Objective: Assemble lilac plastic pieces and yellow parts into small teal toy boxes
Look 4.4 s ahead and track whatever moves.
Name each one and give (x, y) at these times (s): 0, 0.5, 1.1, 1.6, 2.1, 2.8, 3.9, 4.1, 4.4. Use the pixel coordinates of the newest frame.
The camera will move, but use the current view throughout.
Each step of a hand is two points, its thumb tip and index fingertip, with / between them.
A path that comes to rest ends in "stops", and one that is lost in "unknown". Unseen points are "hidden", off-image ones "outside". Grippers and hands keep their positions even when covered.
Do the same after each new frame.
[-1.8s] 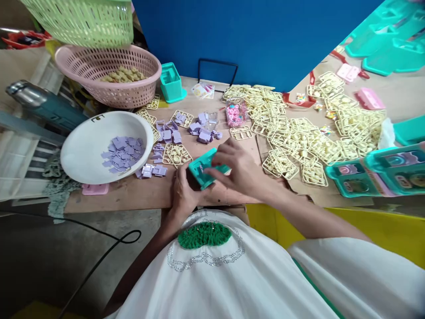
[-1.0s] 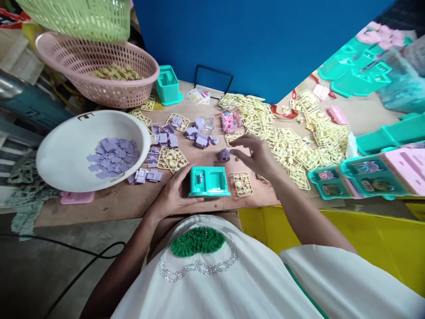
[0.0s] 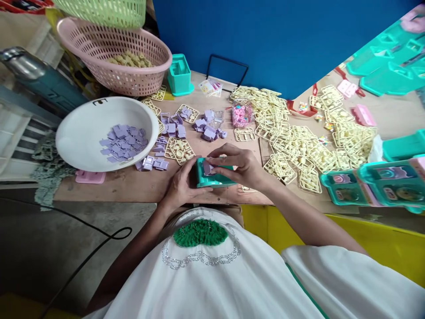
right hand: (211, 172)/(203, 165) (208, 170)/(201, 170) (208, 175)/(201, 179) (211, 173)/(208, 183) (211, 174)/(213, 188) (210, 177)/(205, 183) (208, 173)/(202, 170) (208, 174)/(201, 168) (212, 175)/(204, 163)

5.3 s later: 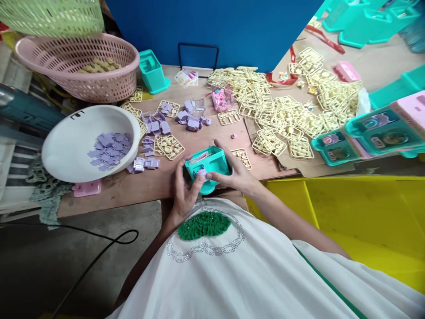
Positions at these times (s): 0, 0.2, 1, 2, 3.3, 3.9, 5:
lilac plastic block piece: (202, 175) (202, 176) (201, 174) hidden (200, 159) stops
tiny pink round piece: (233, 136) (233, 136) (233, 136) hidden hidden hidden (208, 154)
right hand: (203, 176)/(208, 139) (203, 177)/(208, 139) (202, 173)/(211, 140) (235, 133)/(230, 135) (203, 154)/(204, 158) (203, 153)/(204, 157) (200, 154)/(205, 157)

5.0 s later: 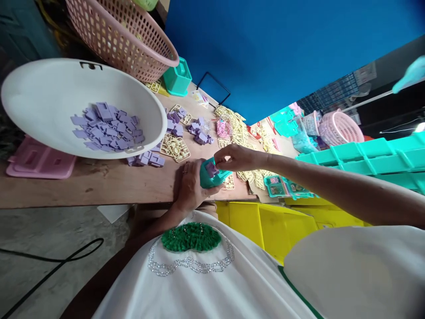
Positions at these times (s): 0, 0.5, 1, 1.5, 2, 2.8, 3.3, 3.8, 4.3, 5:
right hand: (218, 165)/(222, 170) (217, 167)/(220, 171) (214, 166)/(220, 170) (214, 169)/(219, 172) (214, 169)/(220, 172) (216, 167)/(220, 173) (212, 170)/(219, 170) stops

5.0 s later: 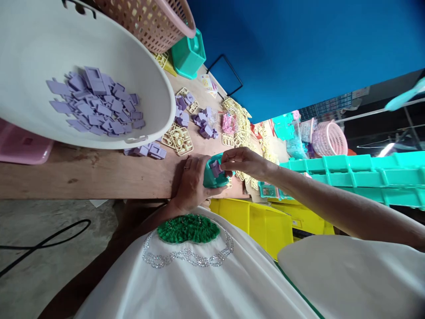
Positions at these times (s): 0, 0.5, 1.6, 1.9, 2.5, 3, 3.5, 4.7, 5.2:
small teal toy box: (216, 172) (215, 171) (217, 168) (217, 168) (218, 172) (213, 171) (214, 171) (226, 180) (226, 180)
lilac plastic block piece: (216, 167) (214, 168) hidden hidden (206, 168) (203, 167) (205, 167) (222, 175) (222, 175)
tiny pink round piece: hidden hidden (230, 178) (240, 186) hidden hidden hidden (241, 166) (227, 166)
left hand: (220, 184)/(213, 160) (219, 183)/(213, 159) (237, 185)/(228, 176) (239, 189)/(244, 184) (214, 181)/(212, 160) (214, 168)/(209, 160) (214, 167)/(208, 161) (245, 165)/(228, 158) (225, 172)/(221, 163)
right hand: (217, 170)/(223, 170) (220, 166)/(220, 170) (238, 187)/(226, 185) (250, 194)/(234, 189) (232, 159)/(228, 161) (216, 170)/(212, 151) (216, 169)/(214, 153) (256, 168)/(236, 165) (229, 166)/(226, 169)

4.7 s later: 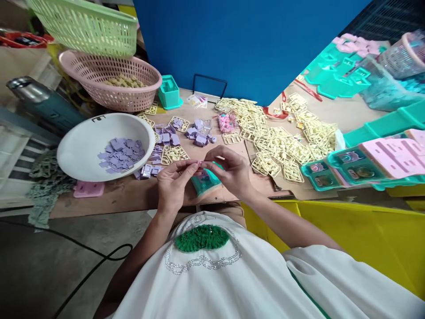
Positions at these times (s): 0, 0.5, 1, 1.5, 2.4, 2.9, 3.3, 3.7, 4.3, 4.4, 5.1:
small teal toy box: (206, 181) (206, 181) (208, 176) (203, 178) (203, 177) (206, 176) (206, 178) (211, 177) (210, 171) (213, 171) (209, 174)
lilac plastic block piece: (203, 176) (203, 176) (204, 172) (204, 173) (204, 172) (204, 174) (203, 173) (205, 169) (225, 149) (225, 149) (213, 155)
tiny pink round piece: (201, 165) (203, 167) (208, 170) (209, 172) (209, 172) hidden hidden hidden hidden hidden (240, 159)
left hand: (200, 163)/(196, 161) (199, 173)/(197, 167) (206, 179)/(198, 167) (207, 179)/(198, 168) (208, 179)/(196, 168) (207, 182)/(196, 168) (213, 188)/(198, 164) (209, 190)/(197, 164) (203, 179)/(195, 159) (202, 174)/(197, 162) (202, 172)/(200, 166)
right hand: (199, 163)/(203, 164) (203, 167)/(206, 170) (204, 171)/(210, 173) (207, 171)/(209, 174) (201, 170)/(209, 175) (239, 157)/(242, 162) (204, 179)/(198, 169) (206, 179)/(204, 168) (226, 153)/(227, 148) (226, 151)/(226, 147) (212, 159)/(211, 149)

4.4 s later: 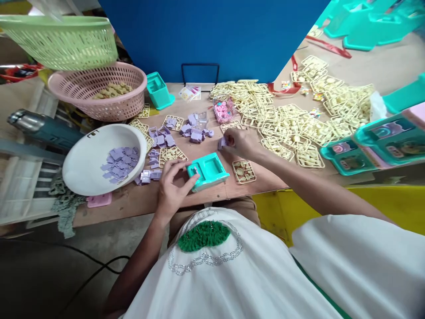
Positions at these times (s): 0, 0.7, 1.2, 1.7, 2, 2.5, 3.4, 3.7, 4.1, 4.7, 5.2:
lilac plastic block piece: (223, 143) (205, 154) stops
left hand: (196, 175)/(191, 163) (197, 172)/(195, 166) stops
right hand: (224, 145)/(224, 140) (205, 158)/(203, 148) (203, 159)/(202, 148) (202, 158)/(202, 149) stops

